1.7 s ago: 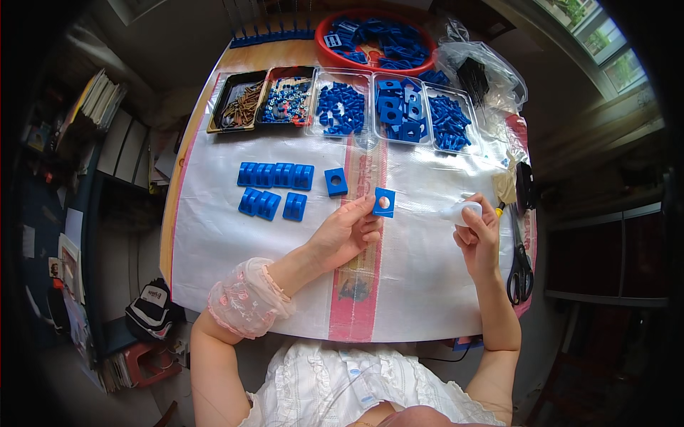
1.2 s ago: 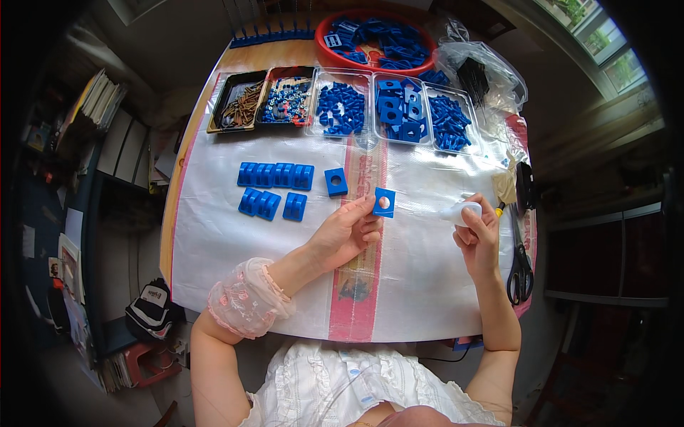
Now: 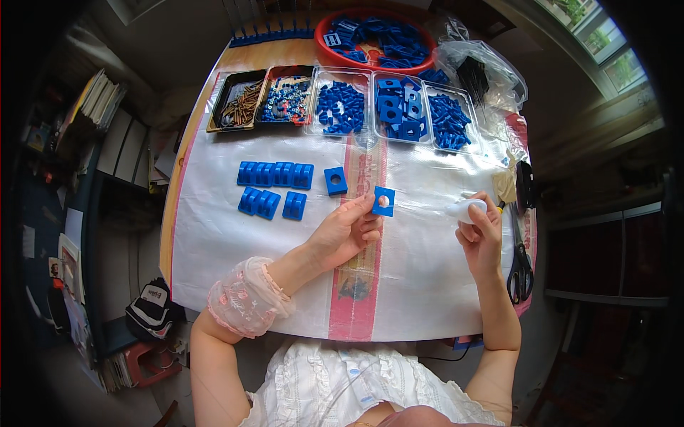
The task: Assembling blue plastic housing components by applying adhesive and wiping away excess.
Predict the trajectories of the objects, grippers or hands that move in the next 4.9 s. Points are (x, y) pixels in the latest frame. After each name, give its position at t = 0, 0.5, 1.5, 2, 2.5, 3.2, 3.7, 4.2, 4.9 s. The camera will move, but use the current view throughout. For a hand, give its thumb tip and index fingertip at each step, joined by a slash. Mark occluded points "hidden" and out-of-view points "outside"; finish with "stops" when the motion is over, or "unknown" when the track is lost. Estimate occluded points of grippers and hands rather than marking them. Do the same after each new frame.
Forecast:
small white glue bottle: (470, 210) (502, 189) (453, 171) (447, 171) (447, 174) stops
right hand: (474, 205)/(474, 206) (508, 191)/(504, 184) (441, 171)/(456, 165) (437, 173)/(448, 165) (438, 179)/(444, 164) (471, 194)/(491, 186) (382, 234)/(389, 179) (381, 224)/(379, 179) (385, 224)/(390, 180)

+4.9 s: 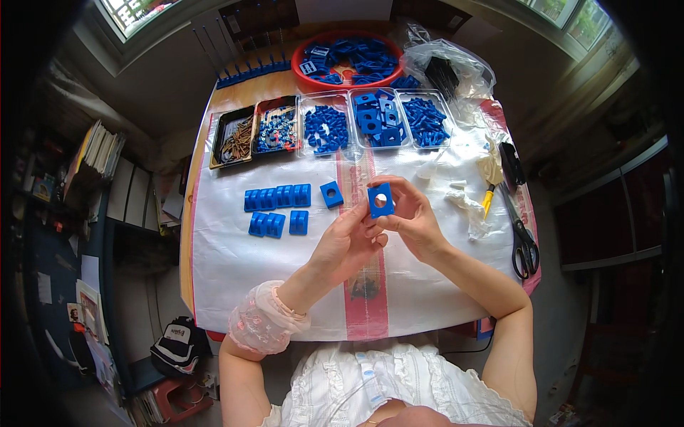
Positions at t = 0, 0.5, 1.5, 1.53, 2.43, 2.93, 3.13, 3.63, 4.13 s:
blue plastic plate with round hole: (381, 201) (402, 216) (395, 219) (397, 216) (411, 203) (401, 202) (398, 209) (387, 218) (385, 220)
blue slotted plastic housing: (298, 222) (298, 222) (298, 222) (298, 222) (300, 219) (354, 211) (376, 211) (379, 222) (377, 224)
left hand: (359, 197)/(378, 201) (384, 220)/(398, 214) (377, 217)/(398, 226) (379, 218)/(399, 228) (305, 220)/(288, 221) (350, 208)/(356, 203) (361, 203)/(382, 203) (367, 213)/(388, 218) (367, 218)/(387, 219)
right hand: (377, 222)/(375, 184) (422, 221)/(407, 199) (403, 229)/(404, 205) (405, 226)/(406, 201) (417, 217)/(419, 192) (409, 219)/(409, 192) (404, 224)/(403, 198) (397, 230)/(389, 201) (394, 231)/(385, 201)

